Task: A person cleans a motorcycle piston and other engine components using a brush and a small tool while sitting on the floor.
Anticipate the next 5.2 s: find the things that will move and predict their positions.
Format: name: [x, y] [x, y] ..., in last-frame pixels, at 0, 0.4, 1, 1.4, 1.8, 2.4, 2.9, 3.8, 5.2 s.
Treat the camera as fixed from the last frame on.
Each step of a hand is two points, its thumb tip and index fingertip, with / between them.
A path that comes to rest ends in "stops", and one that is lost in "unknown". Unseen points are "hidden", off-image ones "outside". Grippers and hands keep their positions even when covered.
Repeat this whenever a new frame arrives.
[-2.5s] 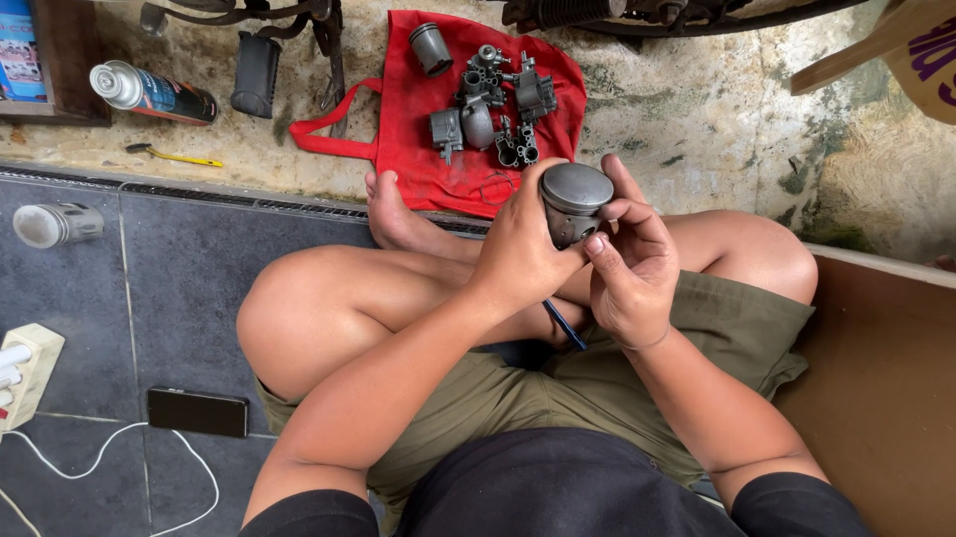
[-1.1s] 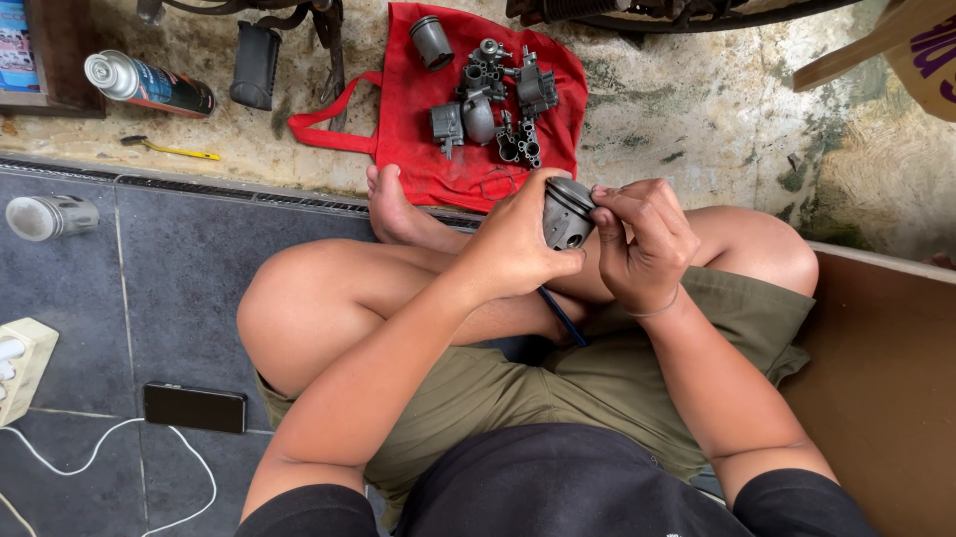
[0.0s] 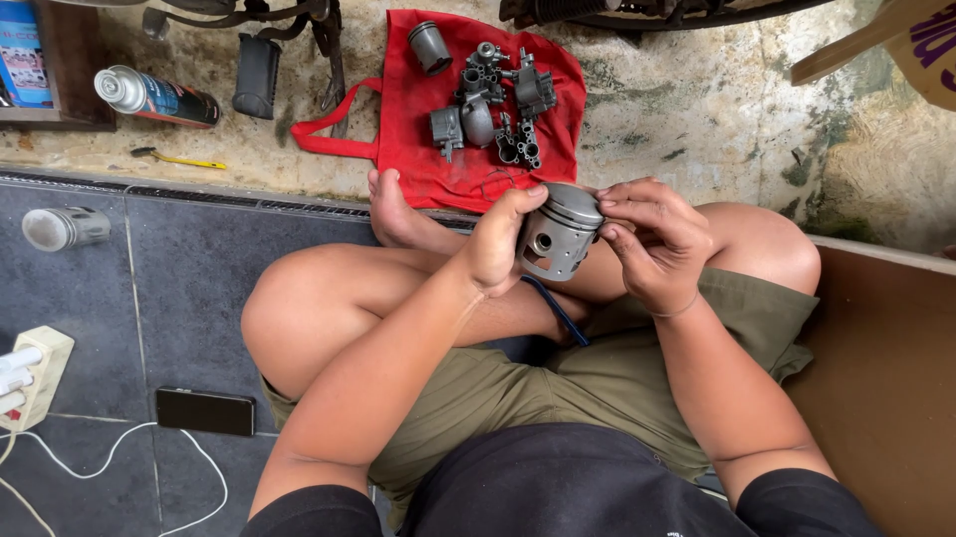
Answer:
grey metal piston: [560, 233] [558, 221] [572, 248] [575, 230] [555, 217] [488, 150] [455, 177] stops
thin metal piston ring: [572, 218] [570, 204] [581, 229] [583, 218] [606, 202] [605, 188] [609, 186] [588, 207] [544, 144]
blue-handled wire brush: [557, 310] [557, 310] [557, 310] [557, 310] [557, 310] [557, 310] [557, 310] [557, 310] [595, 196]
left hand: [551, 183]/[574, 203] [558, 191]/[576, 184] [566, 196]/[576, 140] [571, 201]/[570, 142] [547, 177]/[559, 170] [499, 154]/[470, 117] [459, 190]/[438, 146] [560, 210]/[568, 192] [518, 167]/[523, 166]
right hand: [601, 224]/[602, 210] [585, 218]/[585, 210] [585, 239]/[562, 198] [585, 209]/[570, 190] [626, 175]/[595, 163] [637, 156]/[589, 156] [639, 156]/[596, 152] [605, 176]/[583, 180] [605, 219]/[602, 194]

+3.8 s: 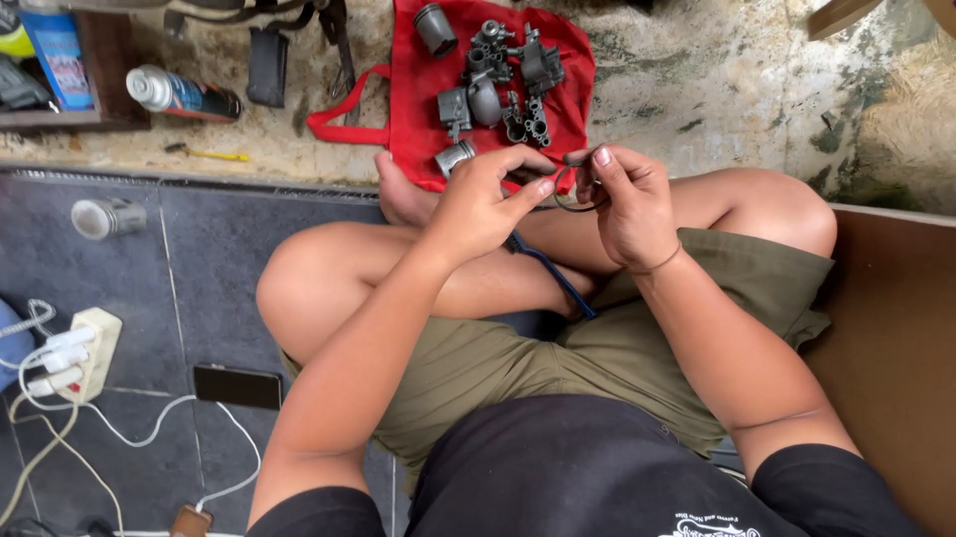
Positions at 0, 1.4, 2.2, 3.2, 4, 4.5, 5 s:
thin metal piston ring: [580, 185] [517, 119] [522, 128] [521, 154] [519, 151] [513, 144] [517, 139]
blue-handled wire brush: [550, 270] [570, 169] [565, 173] [587, 181] [574, 171] [575, 163] [569, 174]
left hand: [548, 189]/[556, 170] [492, 144]/[497, 142] [492, 123]/[543, 88] [505, 135]/[541, 140] [511, 143]/[534, 155] [505, 146]/[530, 140] [511, 143]/[536, 139]
right hand: [598, 152]/[577, 158] [594, 195]/[588, 169] [603, 195]/[592, 169] [634, 202]/[626, 177] [637, 179]/[624, 158] [638, 173]/[623, 149] [626, 185]/[616, 163]

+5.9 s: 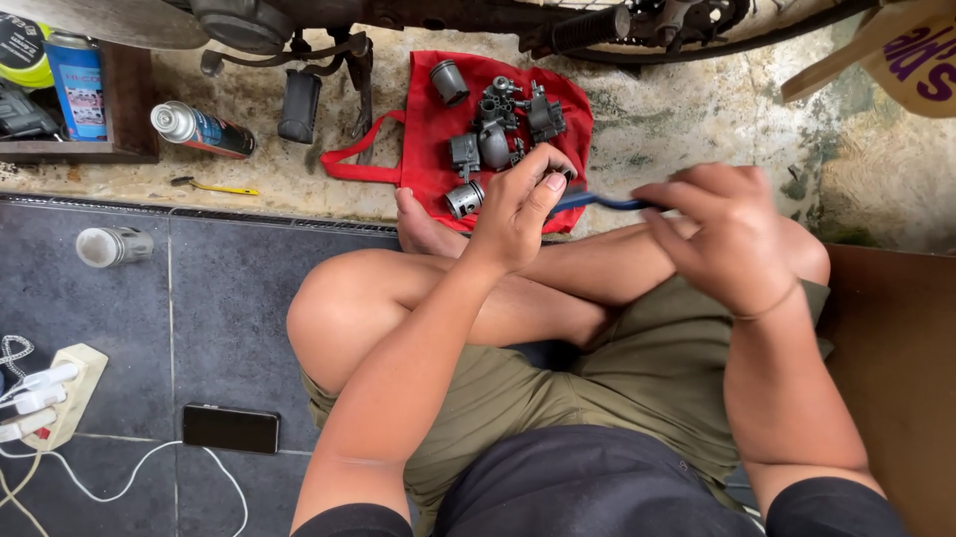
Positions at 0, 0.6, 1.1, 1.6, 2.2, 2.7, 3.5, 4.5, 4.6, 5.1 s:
thin metal piston ring: [553, 176] [563, 173] [558, 177] [542, 172] [538, 172] [531, 186] [532, 190] [528, 200] stops
blue-handled wire brush: [605, 201] [612, 208] [601, 202] [587, 198] [606, 169] [612, 165] [613, 175] [593, 186] [603, 181] [587, 188]
left hand: [556, 180]/[570, 179] [564, 185]/[580, 172] [555, 187]/[573, 162] [538, 176]/[560, 154] [539, 176]/[559, 160] [518, 167]/[547, 176] [521, 168]/[553, 180] [519, 165]/[547, 188] stops
right hand: [651, 214]/[638, 196] [638, 205]/[634, 197] [620, 199]/[623, 187] [605, 192]/[611, 188] [632, 167]/[644, 161] [635, 166]/[646, 158] [634, 177]/[646, 169] [621, 185]/[627, 177] [627, 185]/[637, 178] [606, 190]/[621, 182]

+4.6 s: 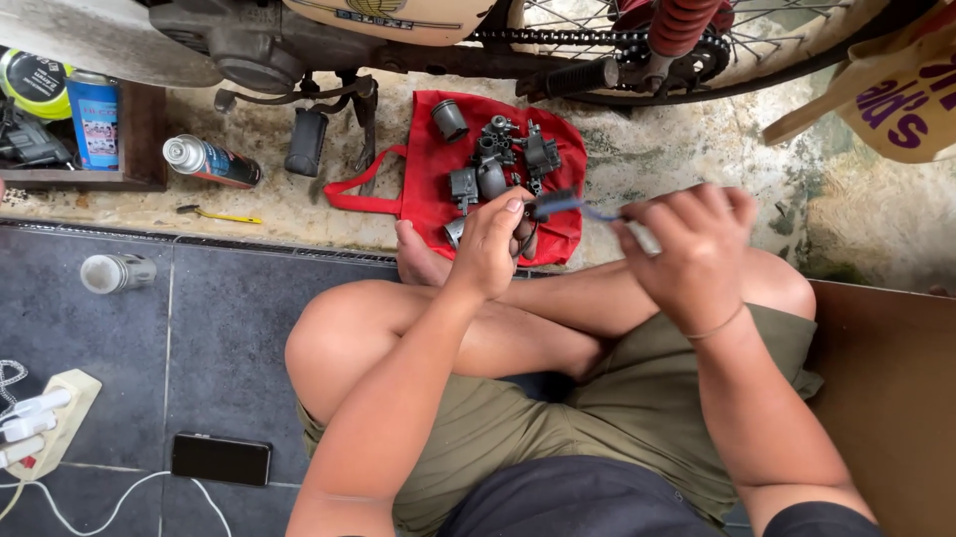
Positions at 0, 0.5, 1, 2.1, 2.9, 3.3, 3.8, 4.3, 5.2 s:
thin metal piston ring: [523, 230] [522, 232] [525, 196] [517, 215] [520, 200] [510, 208] [510, 206] [513, 203] [501, 208]
blue-handled wire brush: [595, 215] [580, 222] [574, 229] [546, 266] [553, 246] [578, 245] [564, 259] [542, 235] [527, 247]
left hand: [514, 201]/[539, 222] [516, 198]/[538, 222] [513, 215]/[547, 166] [493, 205]/[540, 194] [509, 191]/[545, 181] [499, 200]/[538, 195] [498, 200]/[538, 196] [509, 196]/[537, 190] [497, 197]/[519, 204]
right hand: [618, 219]/[627, 212] [598, 224]/[612, 216] [602, 257]/[576, 238] [567, 285]/[547, 255] [581, 270]/[569, 249] [606, 270]/[590, 248] [590, 279]/[570, 252] [579, 257]/[551, 235] [568, 271]/[540, 247]

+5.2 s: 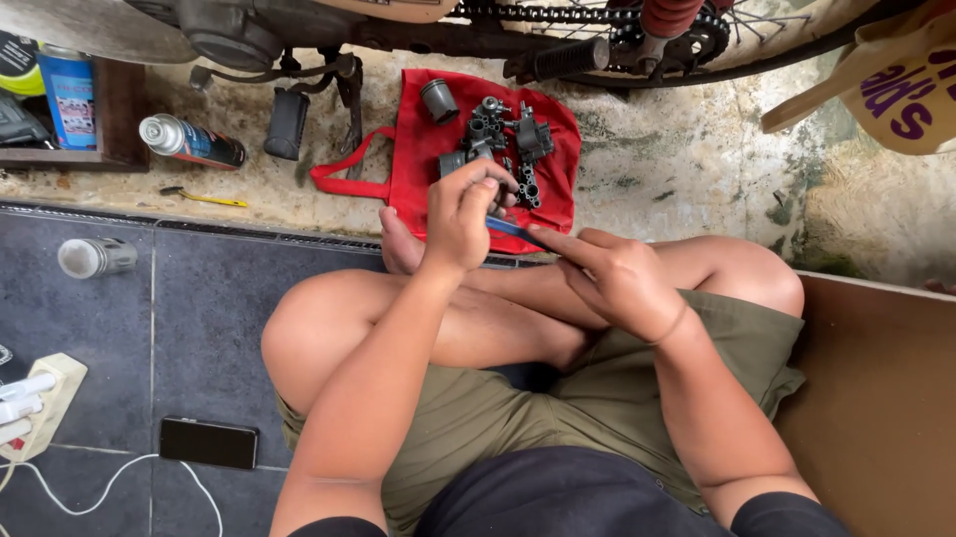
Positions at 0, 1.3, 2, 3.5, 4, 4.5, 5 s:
blue-handled wire brush: [523, 234] [535, 228] [577, 213] [564, 212] [554, 237] [551, 222] [546, 257]
left hand: [494, 182]/[517, 190] [504, 189]/[518, 193] [493, 188]/[513, 184] [513, 206]/[546, 187] [492, 201]/[527, 183] [510, 199]/[535, 190] [483, 208]/[516, 199]
right hand: [564, 260]/[536, 234] [552, 234]/[553, 228] [589, 217]/[592, 206] [583, 227]/[565, 207] [569, 256]/[556, 239] [564, 245]/[550, 227] [556, 271]/[541, 257]

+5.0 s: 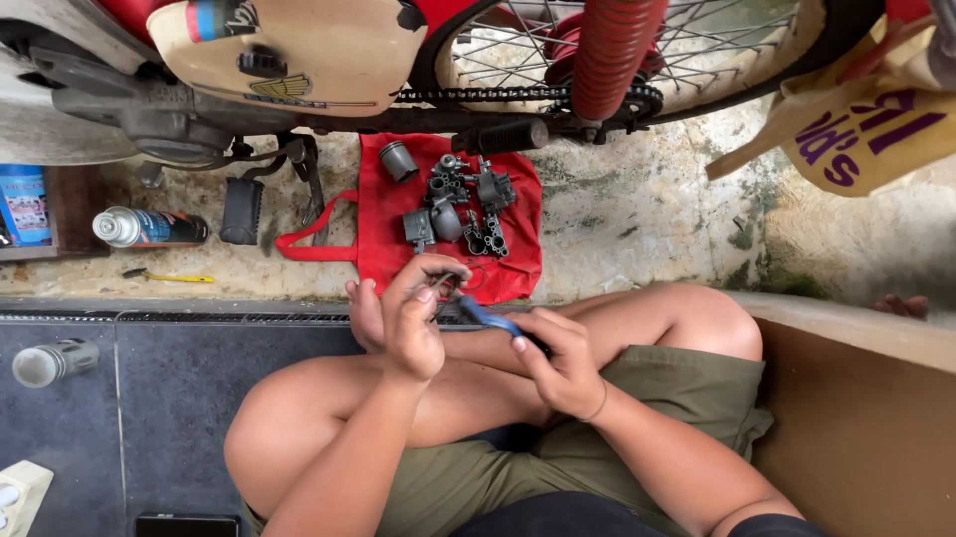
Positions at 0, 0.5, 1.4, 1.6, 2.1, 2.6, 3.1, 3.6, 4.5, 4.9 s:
thin metal piston ring: [444, 288] [462, 290] [445, 295] [448, 302] [423, 295] [433, 302] [418, 302] [428, 288] [424, 274] [425, 275]
blue-handled wire brush: [503, 324] [512, 306] [485, 316] [517, 312] [508, 316] [484, 329] [494, 326] [476, 322] [497, 309] [491, 308]
left hand: [431, 289]/[467, 270] [467, 290]/[499, 279] [428, 279]/[473, 268] [432, 285]/[476, 273] [404, 276]/[448, 269] [422, 287]/[462, 286] [402, 285]/[446, 281] [409, 278]/[452, 265] [400, 252]/[448, 240] [406, 249]/[450, 243]
right hand: [514, 338]/[498, 322] [521, 320]/[506, 308] [499, 329]/[487, 314] [521, 322]/[506, 306] [518, 329]/[509, 311] [492, 338]/[481, 322] [507, 337]/[495, 324] [487, 329]/[477, 310] [508, 320]/[492, 302] [505, 316]/[487, 298]

